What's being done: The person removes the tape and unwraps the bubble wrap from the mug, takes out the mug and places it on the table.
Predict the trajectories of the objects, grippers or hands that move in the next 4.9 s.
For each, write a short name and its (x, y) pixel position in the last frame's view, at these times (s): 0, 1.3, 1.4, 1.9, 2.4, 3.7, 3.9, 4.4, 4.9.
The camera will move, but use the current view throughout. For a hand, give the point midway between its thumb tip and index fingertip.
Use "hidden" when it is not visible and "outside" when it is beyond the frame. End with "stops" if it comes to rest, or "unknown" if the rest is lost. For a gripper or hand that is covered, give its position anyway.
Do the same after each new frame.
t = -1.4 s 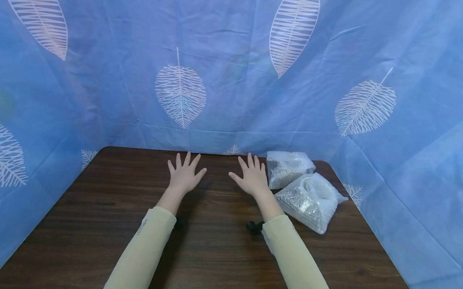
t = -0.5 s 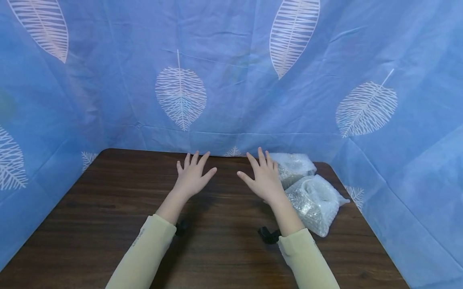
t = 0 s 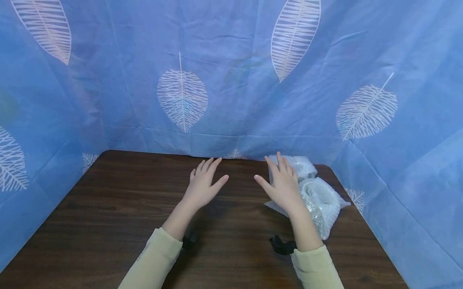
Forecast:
left hand: (229, 166) (257, 186) (259, 187) (272, 195) (282, 199) (304, 209) (306, 210) (310, 212) (311, 211)
right hand: (266, 167) (317, 174) (320, 174) (338, 177) (350, 184) (353, 196) (350, 195) (344, 195) (343, 198)

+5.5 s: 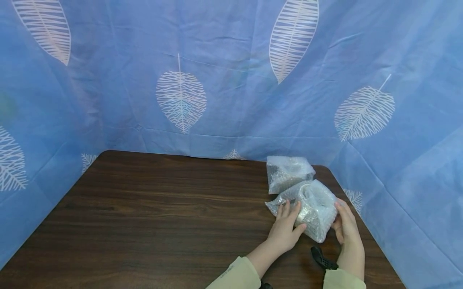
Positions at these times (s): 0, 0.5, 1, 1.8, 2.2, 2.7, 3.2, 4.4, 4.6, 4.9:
bubble wrap sheet: (312, 208) (314, 203) (317, 197) (303, 187) (293, 185) (278, 183) (267, 183) (232, 181) (227, 181) (224, 181)
white mug: (314, 205) (318, 199) (319, 193) (305, 182) (295, 180) (281, 178) (270, 178) (235, 176) (230, 176) (227, 178)
right hand: (339, 200) (344, 196) (347, 191) (334, 181) (324, 177) (309, 177) (298, 176) (260, 173) (254, 174) (250, 175)

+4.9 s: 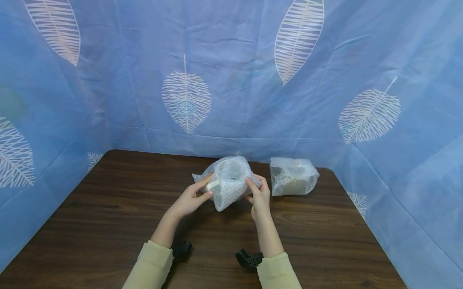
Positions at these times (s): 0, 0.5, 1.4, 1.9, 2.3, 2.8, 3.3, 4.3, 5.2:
bubble wrap sheet: (228, 181) (228, 184) (227, 187) (227, 188) (227, 189) (226, 188) (225, 189) (223, 192) (224, 194)
right hand: (253, 176) (253, 178) (251, 181) (252, 182) (252, 181) (250, 175) (240, 172) (222, 178) (223, 182)

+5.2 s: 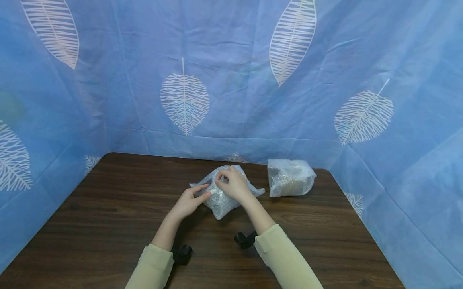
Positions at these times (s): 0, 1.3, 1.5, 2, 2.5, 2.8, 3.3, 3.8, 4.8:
bubble wrap sheet: (222, 194) (223, 194) (223, 193) (224, 191) (225, 191) (226, 192) (229, 194) (230, 197) (230, 206)
right hand: (221, 182) (227, 175) (229, 173) (239, 167) (251, 164) (256, 168) (260, 180) (256, 185) (251, 204)

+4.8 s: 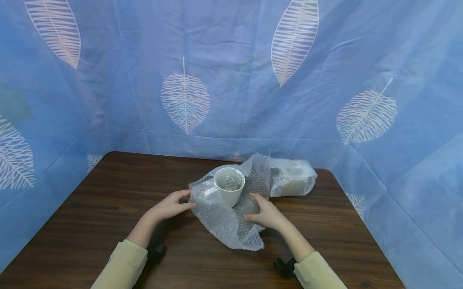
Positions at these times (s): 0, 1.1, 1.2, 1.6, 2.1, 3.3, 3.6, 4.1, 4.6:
bubble wrap sheet: (231, 206) (230, 209) (230, 209) (229, 209) (226, 209) (225, 215) stops
left hand: (202, 198) (197, 190) (197, 192) (197, 203) (201, 213) unknown
right hand: (252, 204) (248, 208) (249, 207) (249, 206) (249, 205) (259, 218) (259, 218) unknown

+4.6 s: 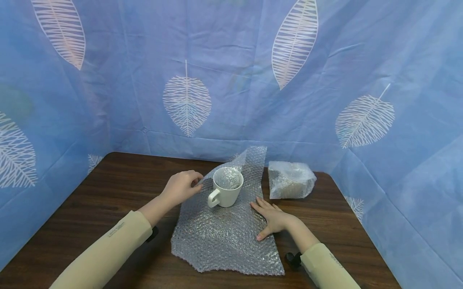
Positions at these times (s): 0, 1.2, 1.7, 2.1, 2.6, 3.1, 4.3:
left hand: (208, 183) (215, 170) (208, 166) (207, 172) (206, 175) unknown

